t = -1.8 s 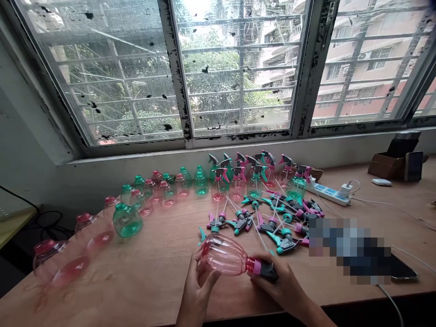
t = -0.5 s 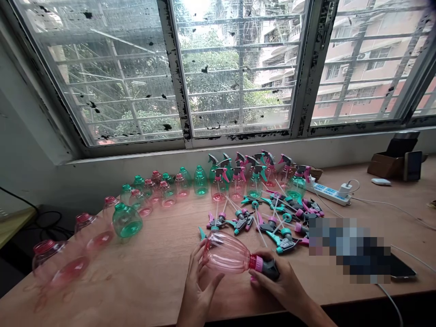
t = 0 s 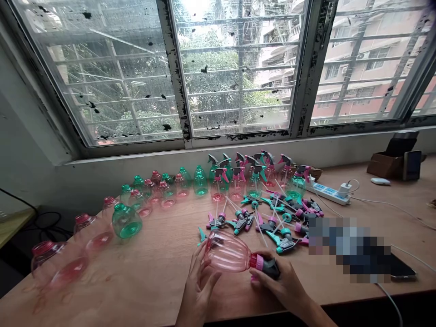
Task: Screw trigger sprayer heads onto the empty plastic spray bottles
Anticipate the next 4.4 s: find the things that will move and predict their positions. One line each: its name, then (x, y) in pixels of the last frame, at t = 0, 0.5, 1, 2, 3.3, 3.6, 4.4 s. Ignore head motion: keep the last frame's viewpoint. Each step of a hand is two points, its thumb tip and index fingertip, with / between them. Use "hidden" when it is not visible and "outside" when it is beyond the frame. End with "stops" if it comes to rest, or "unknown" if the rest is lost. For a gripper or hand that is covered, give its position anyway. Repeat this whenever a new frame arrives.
pink translucent spray bottle: (227, 253) (226, 253) (227, 254) (228, 256) (219, 284) (209, 269) (219, 277)
pink and gray trigger sprayer head: (268, 266) (266, 267) (267, 268) (269, 267) (265, 286) (250, 262) (263, 282)
left hand: (218, 269)/(208, 244) (218, 270)/(207, 245) (218, 270)/(208, 244) (217, 273)/(209, 248) (209, 292)/(206, 265) (191, 266)/(193, 249) (203, 271)/(206, 251)
right hand: (251, 272)/(252, 259) (251, 272)/(251, 259) (251, 273)/(250, 260) (254, 270)/(251, 266) (252, 314)/(246, 277) (272, 217)/(264, 201) (273, 202)/(273, 201)

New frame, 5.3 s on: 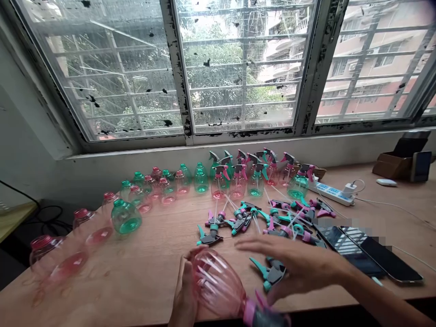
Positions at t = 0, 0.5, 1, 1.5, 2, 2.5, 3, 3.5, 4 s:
pink translucent spray bottle: (218, 283) (214, 270) (283, 177) (278, 184) stops
pink and gray trigger sprayer head: (266, 316) (259, 281) (308, 172) (285, 167) stops
green translucent spray bottle: (126, 217) (126, 217) (126, 217) (126, 217) (126, 217) (126, 217) (142, 234) (197, 259) (219, 259)
teal and gray trigger sprayer head: (272, 272) (272, 272) (272, 272) (272, 272) (272, 272) (272, 272) (268, 280) (289, 277) (338, 268)
left hand: (188, 260)/(199, 252) (185, 251)/(204, 250) (200, 253)/(210, 254) (206, 256)/(214, 257) (218, 267)/(222, 267) (164, 215)/(155, 204) (153, 227)/(131, 214) (203, 275)/(185, 246) (222, 279)/(207, 244)
right hand: (269, 292)/(240, 245) (255, 283)/(245, 271) (301, 174)/(307, 172) (283, 168)/(284, 165) (283, 186)/(289, 170) (269, 307)/(256, 277) (262, 294)/(252, 265) (292, 284)/(279, 266) (362, 253)/(329, 247)

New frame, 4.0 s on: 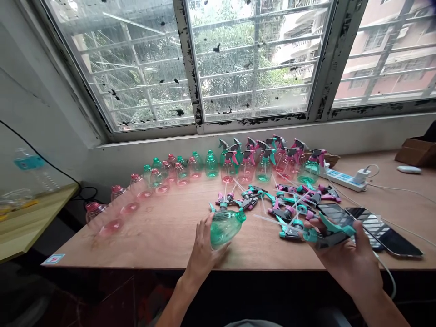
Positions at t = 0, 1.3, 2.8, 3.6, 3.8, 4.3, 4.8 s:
green translucent spray bottle: (225, 227) (236, 234) (236, 236) (237, 239) stops
teal and gray trigger sprayer head: (330, 233) (273, 235) (278, 240) (280, 238) (280, 238) (280, 235) (281, 232)
left hand: (228, 239)/(215, 212) (234, 247)/(224, 215) (230, 254)/(212, 213) (232, 258)/(217, 215) (232, 259)/(215, 214) (232, 260)/(218, 215) (233, 259)/(219, 215)
right hand: (353, 221)/(323, 216) (258, 241)/(258, 235) (261, 245)/(259, 236) (263, 241)/(263, 251) (264, 240)/(263, 245) (263, 239)/(266, 251) (264, 236)/(267, 245)

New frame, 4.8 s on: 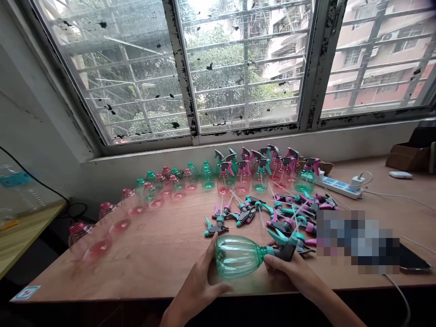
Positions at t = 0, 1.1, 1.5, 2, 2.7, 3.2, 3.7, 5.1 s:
left hand: (232, 284)/(216, 232) (231, 284)/(216, 232) (231, 283)/(215, 233) (232, 285)/(214, 233) (227, 278)/(214, 232) stops
right hand: (265, 255)/(268, 265) (263, 261)/(270, 272) (263, 261)/(261, 254) (264, 259)/(266, 268) (265, 257)/(266, 259) (265, 259)/(266, 263) (265, 262)/(267, 268) (265, 261)/(264, 258)

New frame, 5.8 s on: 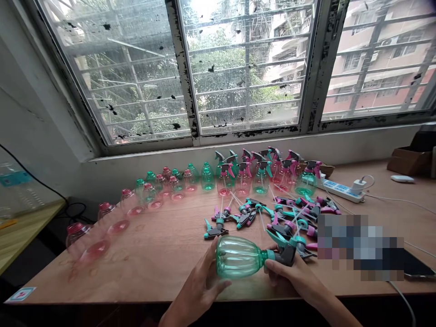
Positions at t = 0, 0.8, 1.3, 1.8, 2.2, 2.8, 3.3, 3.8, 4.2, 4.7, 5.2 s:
right hand: (266, 260)/(269, 268) (266, 262)/(265, 264) (266, 261)/(264, 258) (265, 263)/(263, 256) (266, 262)/(265, 255) (265, 265)/(264, 256) (265, 263)/(264, 256) (265, 260)/(264, 257) (264, 261)/(266, 264) (265, 260)/(265, 259) (266, 259)/(264, 258)

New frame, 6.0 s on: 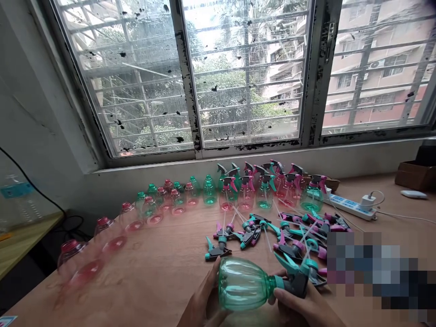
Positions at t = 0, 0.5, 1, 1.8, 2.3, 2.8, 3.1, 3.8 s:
green translucent spray bottle: (244, 284) (244, 283) (243, 285) (246, 278) (244, 281) (240, 290) (242, 297) (218, 213)
teal and gray trigger sprayer head: (294, 282) (294, 282) (293, 282) (296, 281) (294, 297) (295, 308) (296, 305) (238, 199)
left hand: (230, 310)/(217, 258) (232, 320)/(218, 258) (230, 319)/(218, 260) (226, 305)/(224, 275) (231, 304)/(226, 270) (231, 314)/(218, 261) outside/(227, 272) (238, 304)/(232, 271)
right hand: (275, 287)/(272, 286) (275, 285)/(273, 285) (274, 286)/(274, 283) (276, 281)/(278, 302) (273, 299)/(269, 288) (274, 307)/(269, 288) (275, 310)/(271, 307) (234, 207)/(237, 211)

